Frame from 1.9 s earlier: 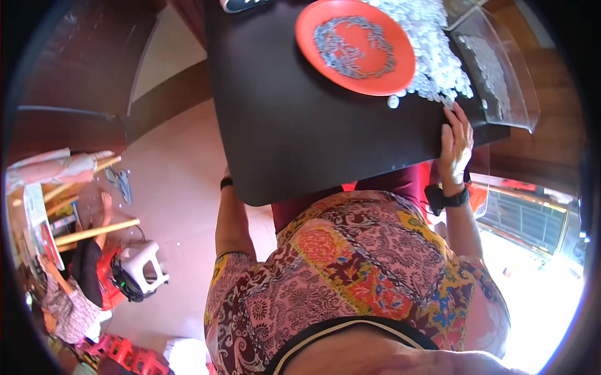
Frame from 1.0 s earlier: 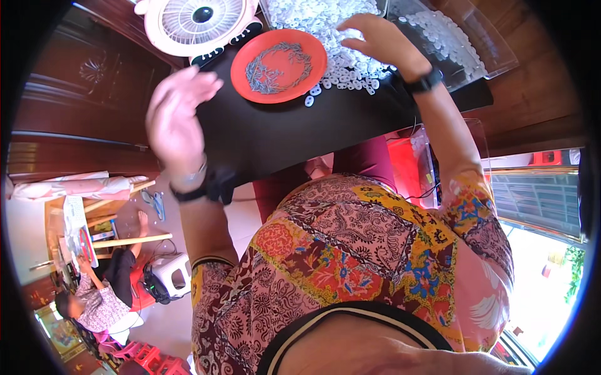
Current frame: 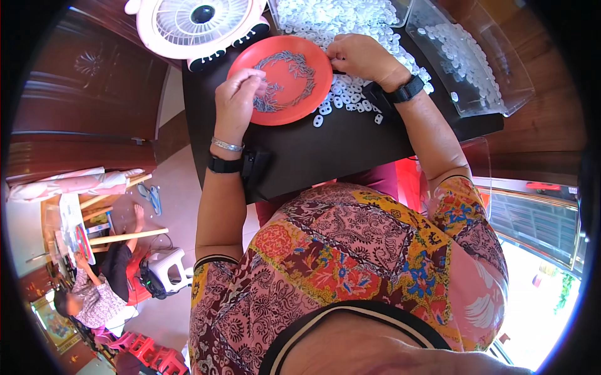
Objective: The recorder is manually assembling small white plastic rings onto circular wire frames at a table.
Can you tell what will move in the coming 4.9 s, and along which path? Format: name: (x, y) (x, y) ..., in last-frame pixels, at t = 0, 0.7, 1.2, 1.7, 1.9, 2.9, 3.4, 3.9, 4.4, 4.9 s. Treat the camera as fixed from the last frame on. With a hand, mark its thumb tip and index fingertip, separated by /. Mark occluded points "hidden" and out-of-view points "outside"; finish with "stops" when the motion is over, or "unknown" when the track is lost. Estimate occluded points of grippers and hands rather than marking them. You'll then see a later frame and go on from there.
small white oval plastic piece: hidden (293, 70) (271, 80) (260, 84) (258, 83) (257, 84) (233, 79) stops
left hand: (254, 76)/(262, 75) (266, 76)/(276, 78) (268, 86)/(277, 88) (262, 87)/(275, 88) (258, 85)/(273, 84) (255, 84)/(267, 84) (229, 79)/(239, 84) (223, 81)/(232, 88) (227, 81)/(236, 86) (229, 80)/(237, 85)
right hand: (334, 62)/(333, 55) (300, 67)/(290, 64) (274, 78)/(264, 76) (272, 83)/(260, 80) (270, 87)/(255, 80) (266, 90)/(263, 81) (279, 61)/(278, 56) (286, 98)/(283, 92) (284, 104)/(283, 98) (287, 95)/(287, 92)

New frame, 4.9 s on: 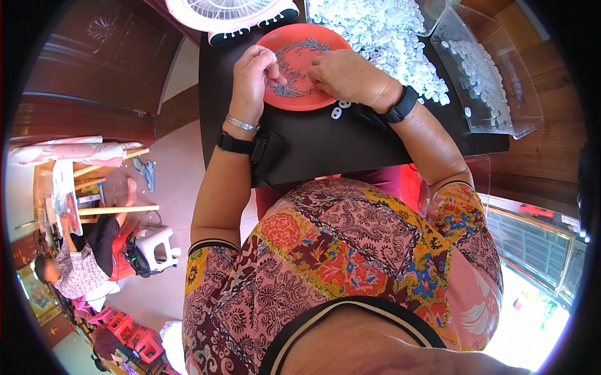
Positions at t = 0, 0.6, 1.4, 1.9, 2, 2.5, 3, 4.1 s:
small white oval plastic piece: (269, 53) (275, 55) (290, 59) (294, 58) (294, 59) (301, 58) hidden hidden
left hand: (268, 53)/(275, 60) (275, 55)/(281, 62) (290, 59)/(295, 64) (292, 59)/(298, 64) (291, 59)/(298, 63) (295, 59)/(305, 63) (299, 52)/(304, 61) (297, 73)/(299, 50)
right hand: (320, 80)/(320, 77) (318, 66)/(310, 60) (317, 48)/(312, 45) (319, 50)/(310, 40) (309, 63)/(303, 47) (310, 67)/(307, 57) (389, 41)/(386, 29) unknown

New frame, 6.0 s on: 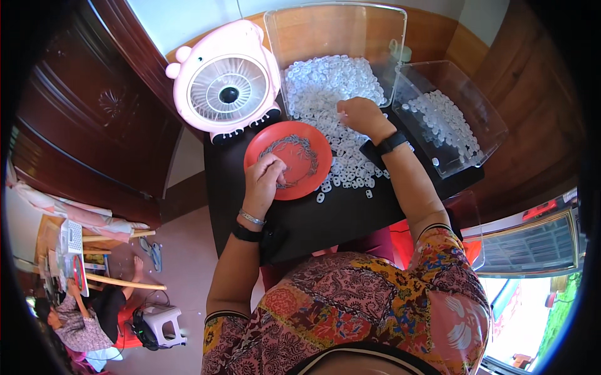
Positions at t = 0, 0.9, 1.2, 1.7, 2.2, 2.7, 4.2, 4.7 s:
right hand: (343, 117)/(344, 114) (334, 130)/(334, 128) (337, 123)/(339, 123) (338, 120)/(337, 116) (310, 153)/(314, 148) (316, 145)/(316, 144) (314, 136)/(318, 132) (348, 122)/(349, 123)

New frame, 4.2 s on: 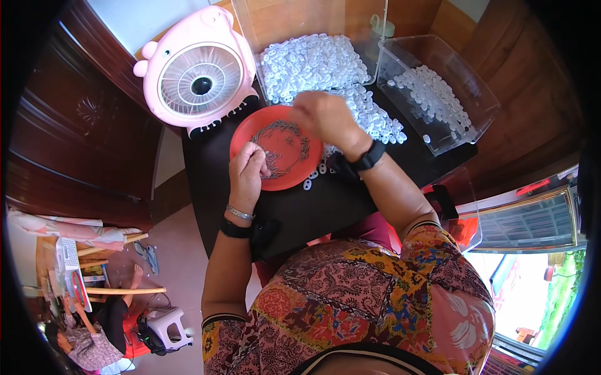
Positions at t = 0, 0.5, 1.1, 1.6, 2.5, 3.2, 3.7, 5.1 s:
small white oval plastic piece: hidden hidden (275, 143) (268, 151) (268, 152) (272, 156) (291, 167) (273, 156)
left hand: (261, 150)/(264, 159) (262, 149)/(268, 159) (274, 153)/(277, 156) (263, 151)/(268, 159) (267, 152)/(271, 160) (271, 157)/(272, 165) (287, 170)/(291, 177) (270, 155)/(277, 160)
right hand: (295, 120)/(300, 116) (331, 103)/(332, 104) (281, 139)/(277, 140) (276, 150)/(274, 148) (294, 131)/(293, 128) (323, 112)/(324, 111) (325, 109)/(321, 106) (318, 115)/(317, 113)

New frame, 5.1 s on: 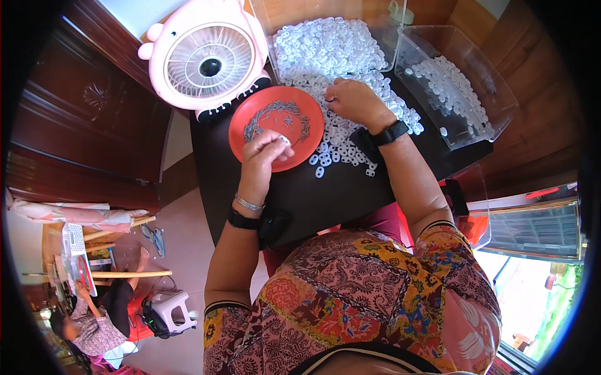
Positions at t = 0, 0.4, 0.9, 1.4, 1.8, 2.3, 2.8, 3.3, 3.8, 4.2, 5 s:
small white oval plastic piece: (285, 141) (271, 132) (265, 128) (266, 126) (265, 126) (262, 125) (263, 125) (290, 137) (276, 134) (271, 130) (281, 137)
left hand: (281, 140)/(288, 146) (268, 132)/(276, 138) (263, 128)/(271, 134) (263, 126)/(271, 132) (263, 126)/(271, 132) (260, 125)/(267, 131) (262, 125)/(268, 132) (288, 140)/(288, 142) (271, 133)/(280, 139) (270, 132)/(276, 137) (280, 139)/(282, 147)
right hand: (333, 100)/(331, 98) (330, 94)/(329, 94) (307, 114)/(307, 112) (305, 117)/(307, 117) (306, 118)/(308, 119) (298, 139)/(295, 140) (295, 122)/(296, 120) (284, 126)/(290, 130) (282, 132)/(287, 133) (289, 121)/(295, 128) (289, 134)/(291, 133)

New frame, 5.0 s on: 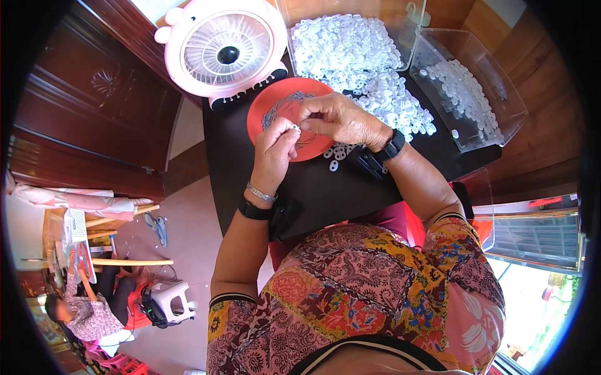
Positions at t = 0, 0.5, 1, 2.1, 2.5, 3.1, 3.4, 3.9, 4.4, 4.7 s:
left hand: (295, 130)/(296, 138) (295, 130)/(297, 138) (296, 131)/(298, 139) (297, 131)/(298, 140) (298, 132)/(299, 142) (296, 131)/(296, 142) (297, 130)/(295, 141) (285, 127)/(288, 138) stops
right hand: (305, 126)/(307, 125) (304, 125)/(309, 126) (306, 124)/(309, 126) (305, 128)/(308, 128) (306, 131)/(309, 130) (301, 129)/(307, 130) (300, 129)/(306, 129) (348, 101)/(348, 97) (346, 97)/(346, 96) (326, 97)/(329, 93)

